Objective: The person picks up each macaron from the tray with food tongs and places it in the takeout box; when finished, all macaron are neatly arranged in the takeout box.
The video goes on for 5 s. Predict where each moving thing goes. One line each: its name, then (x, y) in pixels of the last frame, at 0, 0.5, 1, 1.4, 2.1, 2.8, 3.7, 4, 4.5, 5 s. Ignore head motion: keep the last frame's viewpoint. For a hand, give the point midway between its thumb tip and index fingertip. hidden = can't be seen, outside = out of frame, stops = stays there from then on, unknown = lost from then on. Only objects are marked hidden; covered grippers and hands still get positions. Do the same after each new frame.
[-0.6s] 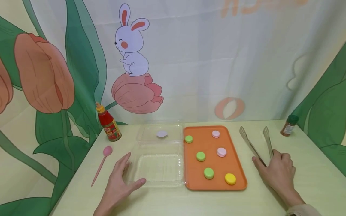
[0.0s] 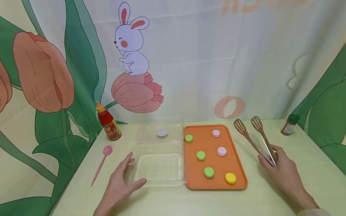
metal food tongs: (260, 142) (247, 157) (244, 161) (244, 162) (222, 147) (174, 153) (166, 157) (167, 156) (191, 141) (223, 152)
pink macaron: (222, 151) (222, 151) (223, 150) (223, 150) (201, 137) (156, 150) (149, 157) stops
right hand: (257, 148) (246, 161) (243, 165) (243, 166) (224, 154) (182, 155) (173, 158) (175, 157) (197, 149) (228, 159)

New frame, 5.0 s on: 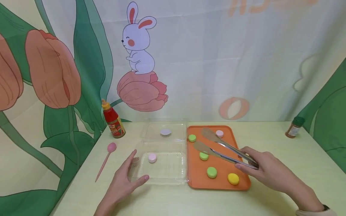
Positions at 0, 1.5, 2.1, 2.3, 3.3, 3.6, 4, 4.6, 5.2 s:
metal food tongs: (227, 152) (237, 178) (228, 162) (220, 156) (184, 155) (181, 155) (180, 155) (183, 153) (208, 137)
green macaron: (212, 172) (212, 170) (204, 153) (196, 149) (167, 154) (165, 155) (164, 155) (164, 158) (164, 158)
right hand: (232, 159) (240, 180) (233, 166) (225, 162) (192, 157) (190, 157) (190, 157) (191, 156) (216, 147)

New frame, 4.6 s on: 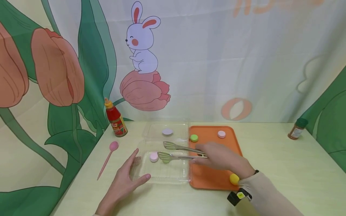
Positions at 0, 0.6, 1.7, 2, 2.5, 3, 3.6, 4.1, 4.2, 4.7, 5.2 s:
metal food tongs: (185, 153) (210, 137) (228, 161) (229, 162) (229, 162) (228, 154) (204, 151) (195, 154) stops
green macaron: (206, 155) (206, 155) (206, 155) (206, 155) (207, 154) (206, 144) (183, 146) (176, 154) (176, 154) (176, 156) (176, 157)
right hand: (193, 156) (218, 147) (234, 167) (232, 168) (232, 168) (232, 160) (212, 156) (203, 156) stops

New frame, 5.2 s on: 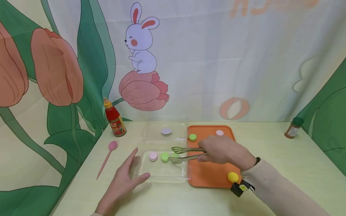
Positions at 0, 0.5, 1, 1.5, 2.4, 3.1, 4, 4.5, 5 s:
metal food tongs: (193, 154) (200, 145) (232, 137) (255, 157) (260, 182) (260, 179) (262, 172) (258, 174) (250, 170)
yellow macaron: (233, 177) (233, 177) (233, 177) (233, 177) (233, 177) (234, 172) (236, 162) (235, 163) (228, 160)
right hand: (200, 156) (209, 150) (236, 148) (257, 167) (261, 185) (262, 182) (264, 178) (261, 180) (255, 176)

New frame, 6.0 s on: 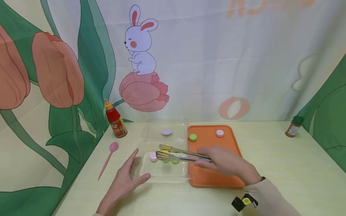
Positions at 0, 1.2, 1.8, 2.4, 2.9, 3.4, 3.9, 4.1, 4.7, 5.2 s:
metal food tongs: (184, 156) (166, 166) (174, 152) (207, 128) (220, 134) (214, 141) (210, 142) (209, 142) (214, 140) (222, 130)
yellow macaron: (165, 152) (152, 168) stops
green macaron: (193, 137) (193, 137) (193, 137) (193, 137) (193, 137) (193, 137) (193, 137) (194, 136) (199, 134) (207, 120)
right hand: (197, 159) (177, 167) (184, 156) (212, 137) (224, 143) (218, 148) (214, 149) (213, 148) (218, 146) (226, 140)

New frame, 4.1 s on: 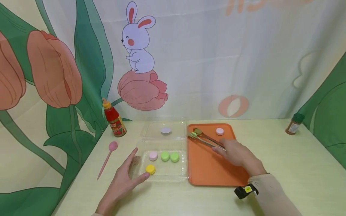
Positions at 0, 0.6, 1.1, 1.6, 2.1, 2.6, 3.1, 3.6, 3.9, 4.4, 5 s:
metal food tongs: (209, 140) (213, 138) (222, 129) (201, 136) (186, 157) (180, 166) (180, 166) (185, 154) (195, 140) (218, 124) (234, 126)
green macaron: (194, 134) (199, 132) (206, 119) (180, 128) (166, 154) (163, 166) (163, 168) stops
right hand: (212, 147) (217, 145) (226, 138) (210, 145) (198, 160) (193, 166) (193, 167) (197, 158) (205, 149) (223, 137) (234, 131)

